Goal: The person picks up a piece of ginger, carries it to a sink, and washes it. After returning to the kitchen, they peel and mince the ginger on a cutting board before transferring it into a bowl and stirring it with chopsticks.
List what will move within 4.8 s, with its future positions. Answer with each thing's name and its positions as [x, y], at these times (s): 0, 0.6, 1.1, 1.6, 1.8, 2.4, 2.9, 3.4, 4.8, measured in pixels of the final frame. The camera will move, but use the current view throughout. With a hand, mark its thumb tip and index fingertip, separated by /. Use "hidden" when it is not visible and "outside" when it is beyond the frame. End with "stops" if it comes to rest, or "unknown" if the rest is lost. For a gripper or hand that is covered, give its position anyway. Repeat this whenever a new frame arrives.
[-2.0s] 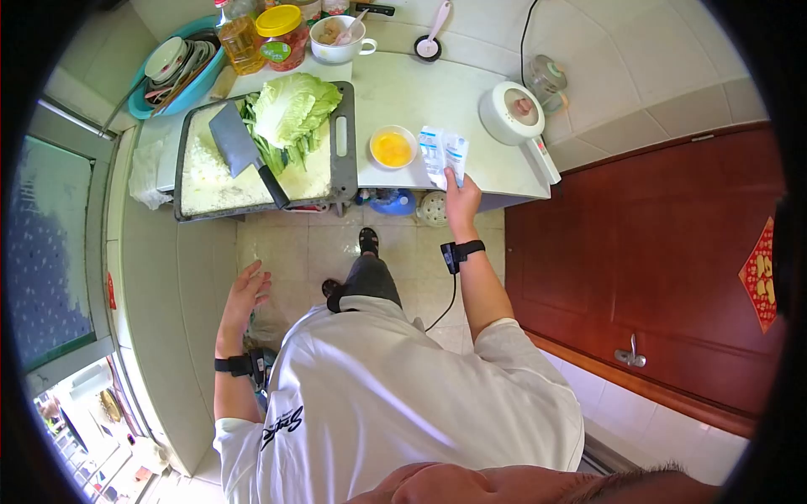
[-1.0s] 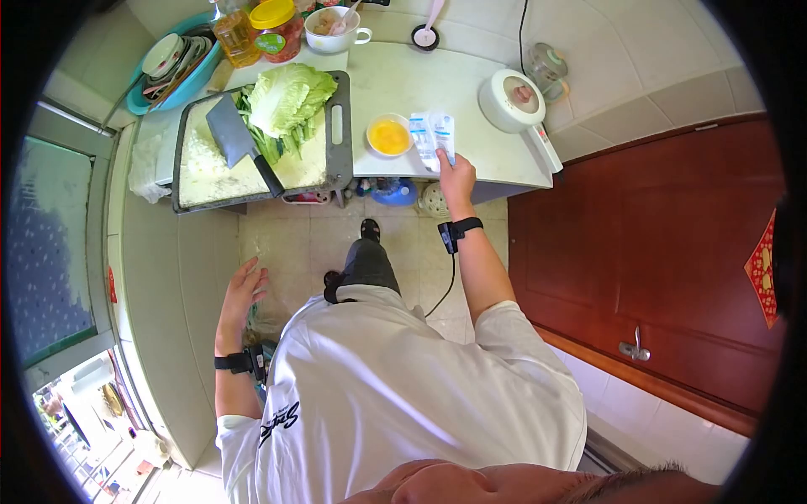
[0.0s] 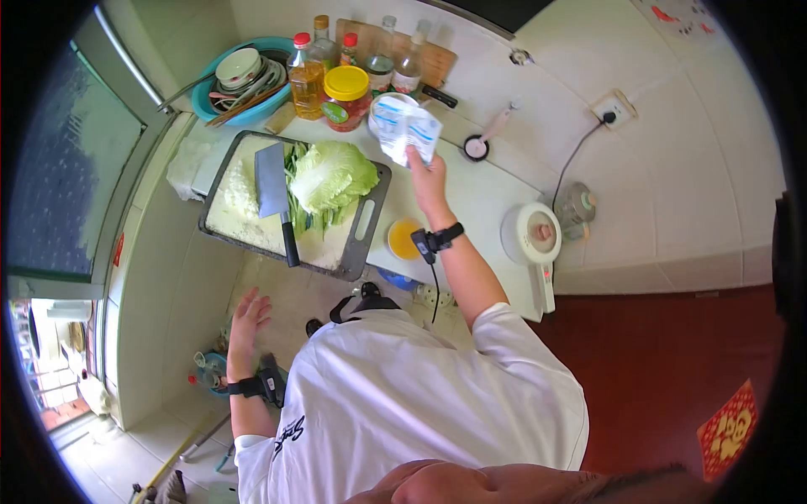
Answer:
white and blue plastic packet: [406, 130] [368, 137] stops
black-handled cleaver: [274, 189] [274, 189] [274, 189] [268, 180] [274, 198] [269, 212] [252, 197] [257, 197] [430, 251]
pile of chopped white scallion: [240, 192] [240, 192] [240, 192] [240, 192] [241, 189] [244, 183] [247, 178] [251, 169] [420, 234]
left hand: [256, 300]/[256, 289] [251, 319]/[249, 309] [221, 205]/[212, 188] [239, 180]/[242, 160] [248, 184]/[246, 161] [260, 192]/[248, 163] [258, 187]/[254, 168] [256, 185]/[255, 169] [429, 229]/[427, 227]
right hand: [409, 149]/[407, 142] [407, 138]/[413, 130] [290, 254]/[295, 230] [276, 244]/[287, 225] [273, 265]/[283, 248] [257, 277]/[266, 258] [232, 245]/[240, 242] [231, 253]/[237, 242] [417, 301]/[419, 297]

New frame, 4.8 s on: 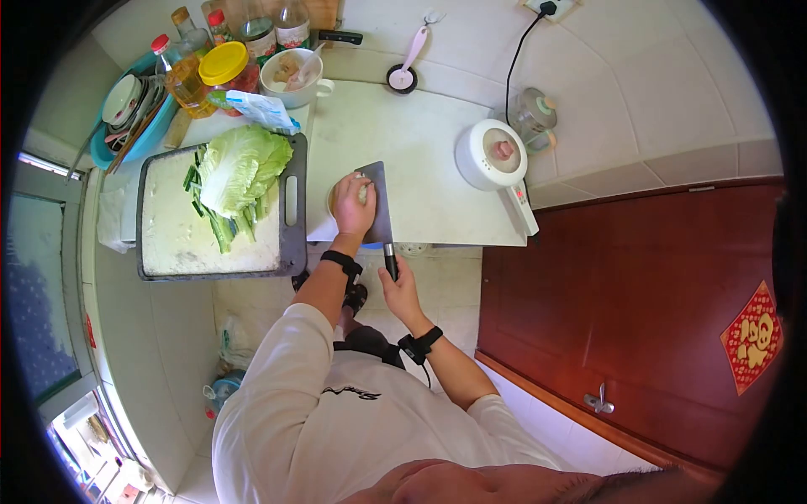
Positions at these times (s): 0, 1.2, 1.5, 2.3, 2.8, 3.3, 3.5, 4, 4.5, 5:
black-handled cleaver: [377, 209] [388, 211] [399, 208] [403, 200] [415, 198] [236, 215] [173, 220] [154, 233] [178, 223] [163, 234]
left hand: [369, 185]/[367, 182] [374, 187]/[374, 183] [362, 191]/[362, 188] [363, 204]/[373, 196] [344, 169]/[355, 167] [151, 216]/[151, 205] [157, 204]/[158, 187] [134, 246]/[137, 236] [145, 250]/[141, 230] [148, 246]/[148, 237]
right hand: [380, 269]/[382, 262] [397, 275]/[402, 262] [403, 273]/[407, 259] [403, 260]/[407, 252] [412, 265]/[416, 254] [292, 292]/[295, 261] [211, 280]/[208, 256] [186, 295]/[181, 272] [195, 290]/[202, 270] [173, 295]/[178, 291]

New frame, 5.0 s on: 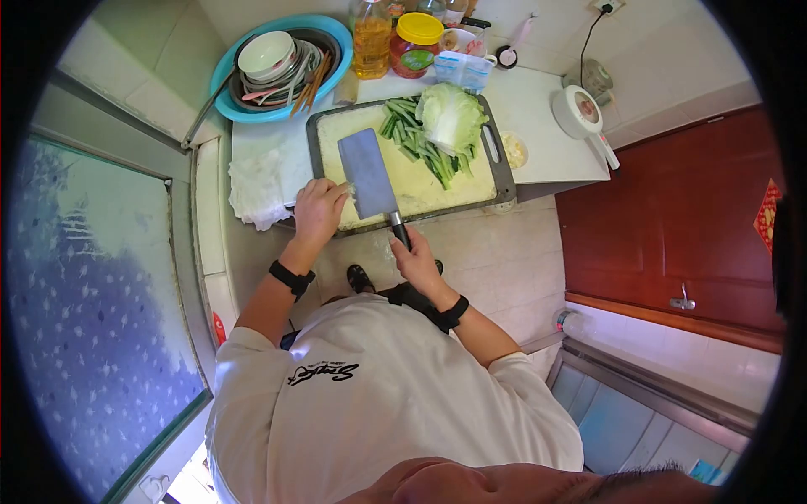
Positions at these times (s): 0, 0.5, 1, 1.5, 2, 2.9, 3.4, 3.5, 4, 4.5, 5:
black-handled cleaver: [369, 180] [362, 180] [531, 152] [531, 138] [529, 137] [554, 151] [559, 158] [560, 159] [556, 154] stops
left hand: [345, 197]/[345, 187] [324, 190]/[327, 181] [421, 155]/[427, 144] [538, 154]/[550, 137] [526, 159]/[527, 139] [518, 136]/[516, 132] [486, 126]/[485, 125] [486, 128]/[486, 127] [520, 116]/[516, 116] [515, 141]/[517, 137] [516, 148]/[513, 137]
right hand: [390, 241]/[390, 238] [390, 237]/[384, 233] [540, 218]/[529, 209] [550, 181]/[544, 179] [554, 176]/[547, 172] [574, 191]/[570, 187] stops

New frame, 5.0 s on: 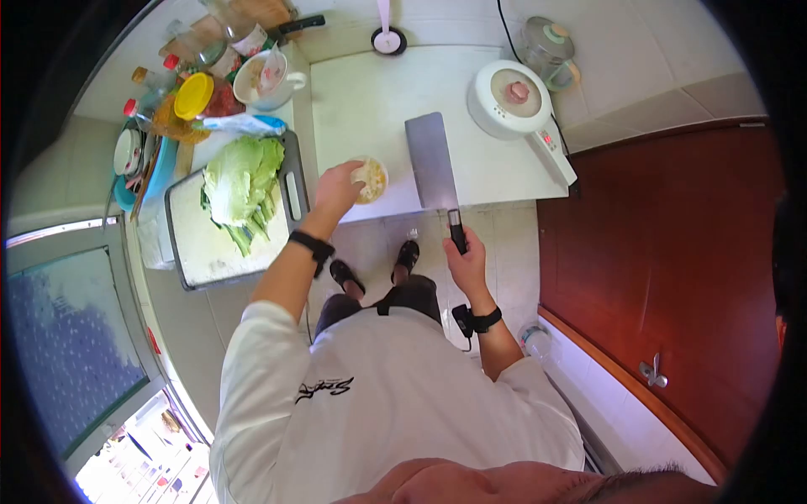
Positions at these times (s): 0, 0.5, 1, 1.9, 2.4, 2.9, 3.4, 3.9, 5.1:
black-handled cleaver: [434, 169] [331, 172] [193, 235] [196, 229] [196, 229] [196, 229] [196, 229] [196, 229] hidden
piece of ginger: hidden [253, 80] [253, 80] [252, 80] [252, 80] [147, 288] [217, 378] [415, 468] outside
left hand: [357, 182]/[358, 165] [249, 225]/[248, 218] [150, 266]/[151, 263] [168, 266]/[168, 259] [169, 277]/[169, 269] [144, 307]/[140, 275] [220, 393]/[210, 379] [425, 475]/[412, 471] outside
right hand: [444, 239]/[447, 231] [385, 259]/[382, 231] [216, 283]/[204, 268] [249, 72]/[250, 68] [249, 68]/[244, 63] [150, 295]/[129, 286] [213, 383]/[204, 375] [406, 479]/[407, 473] [413, 496]/[411, 490]

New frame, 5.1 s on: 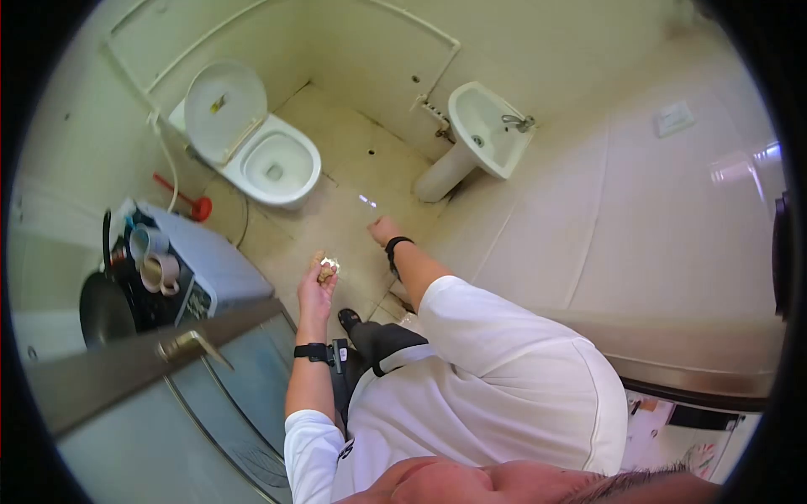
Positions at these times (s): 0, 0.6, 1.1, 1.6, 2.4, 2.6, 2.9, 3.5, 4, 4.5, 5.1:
piece of ginger: [327, 268] [415, 112] [477, 121] hidden hidden hidden hidden hidden hidden hidden hidden
left hand: [316, 263]/[322, 260] [417, 113]/[417, 115] [485, 123]/[479, 125] [500, 143]/[500, 145] [480, 138]/[477, 141] [475, 127]/[470, 130] [481, 128]/[477, 132] [484, 140]/[482, 144] [489, 135]/[487, 142] [483, 139]/[481, 142] [484, 139]/[483, 141]
right hand: [368, 225]/[374, 230] [506, 131]/[515, 139] [523, 116]/[533, 124] [512, 145]/[514, 144] [479, 149]/[480, 152] [474, 148]/[477, 150] [475, 145]/[475, 149] [488, 143]/[481, 143] [486, 145]/[482, 150] stops

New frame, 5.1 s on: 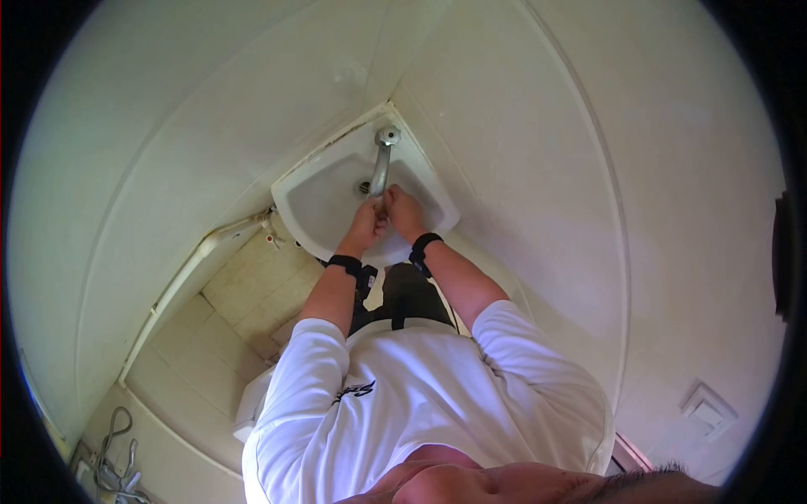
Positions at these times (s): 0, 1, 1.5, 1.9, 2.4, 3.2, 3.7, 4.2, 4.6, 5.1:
right hand: [381, 196]/[388, 196] [382, 199]/[377, 211] [383, 205]/[377, 213] [376, 216]/[378, 226] [383, 199]/[383, 201] [387, 202]/[381, 204] [387, 201]/[381, 206] [386, 197]/[381, 199] stops

